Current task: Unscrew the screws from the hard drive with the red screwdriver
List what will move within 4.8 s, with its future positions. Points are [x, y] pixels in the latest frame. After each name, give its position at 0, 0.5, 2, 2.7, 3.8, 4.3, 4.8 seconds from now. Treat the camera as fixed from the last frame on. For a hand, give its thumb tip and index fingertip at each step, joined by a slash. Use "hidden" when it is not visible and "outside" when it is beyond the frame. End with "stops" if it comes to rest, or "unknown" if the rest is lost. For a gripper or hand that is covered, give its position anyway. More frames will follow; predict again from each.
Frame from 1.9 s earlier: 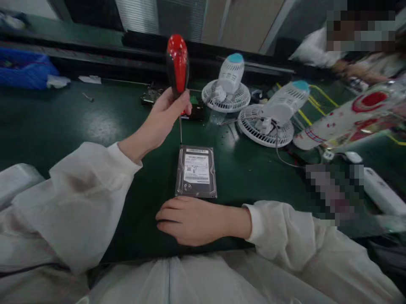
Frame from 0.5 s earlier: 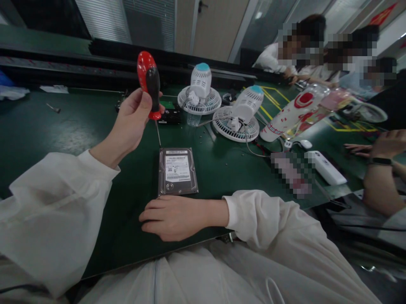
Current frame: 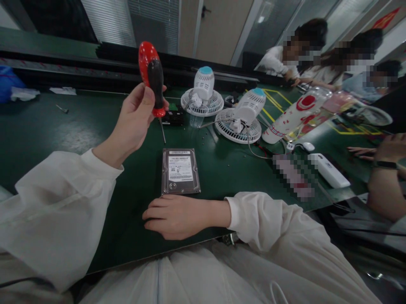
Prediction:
red and black screwdriver: [156, 95] [192, 147] [230, 163] stops
hard drive with square label: [181, 171] [181, 171] [182, 171] [171, 162] hidden hidden [96, 84]
left hand: [155, 85]/[163, 88] [198, 153]/[201, 145] [180, 197]/[194, 153] [171, 187]/[184, 140] unknown
right hand: [159, 232]/[148, 226] [198, 190]/[194, 169] [229, 177]/[240, 169] [191, 171]/[184, 168] [170, 180]/[160, 184] [170, 180]/[160, 187] [171, 176]/[161, 187]

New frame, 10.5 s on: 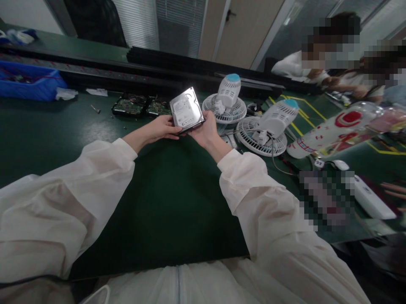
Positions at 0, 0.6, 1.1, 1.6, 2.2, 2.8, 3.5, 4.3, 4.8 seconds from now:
hard drive with rounded label: [187, 111] [187, 123] [193, 139] [198, 161] [192, 179] [191, 187] [186, 193] stops
left hand: [185, 132]/[183, 123] [176, 143]/[180, 127] [179, 158]/[190, 141] [181, 168]/[193, 156] [178, 161]/[182, 159] [180, 167]/[180, 167] [182, 166]/[178, 166] [183, 132]/[183, 129] [187, 124]/[186, 123]

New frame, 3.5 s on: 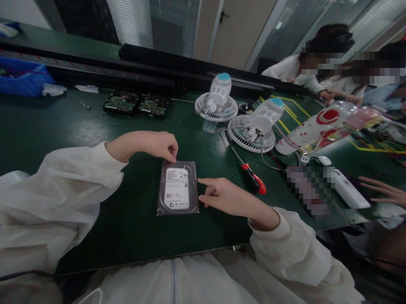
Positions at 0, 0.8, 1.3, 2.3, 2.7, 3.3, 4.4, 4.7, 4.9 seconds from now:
red and black screwdriver: [246, 168] [246, 168] [248, 167] [271, 151] [281, 141] [235, 138] [219, 113] [211, 127] [214, 125]
left hand: [174, 161]/[170, 162] [175, 129]/[175, 126] [180, 121]/[178, 121] [167, 152]/[167, 154] [165, 178]/[162, 181] stops
right hand: [198, 196]/[194, 180] [246, 180]/[253, 180] [249, 177]/[254, 177] [287, 150]/[284, 153] [300, 145]/[299, 151] [252, 139]/[251, 144] [236, 77]/[238, 62] [220, 99]/[223, 89] [226, 96]/[229, 84]

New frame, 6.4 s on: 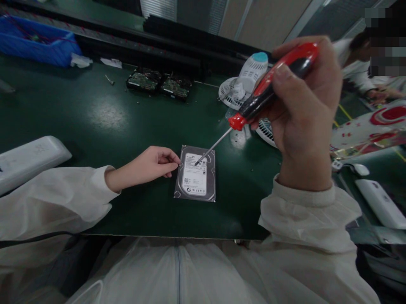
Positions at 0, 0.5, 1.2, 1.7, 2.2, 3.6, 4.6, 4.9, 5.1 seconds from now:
red and black screwdriver: [251, 109] [232, 113] [202, 119] [196, 119] [194, 118] [200, 118] [205, 124] stops

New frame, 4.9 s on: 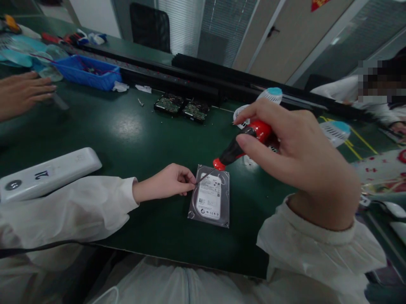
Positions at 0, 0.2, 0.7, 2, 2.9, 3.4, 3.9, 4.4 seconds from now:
red and black screwdriver: [230, 154] [230, 155] [231, 152] [237, 157] stops
right hand: [237, 142]/[237, 131] [235, 138]/[238, 137] [241, 137]/[230, 124] [241, 139]/[229, 131] [242, 136]/[232, 131] [239, 141]/[230, 133] [235, 149]/[234, 131] [235, 152]/[232, 128]

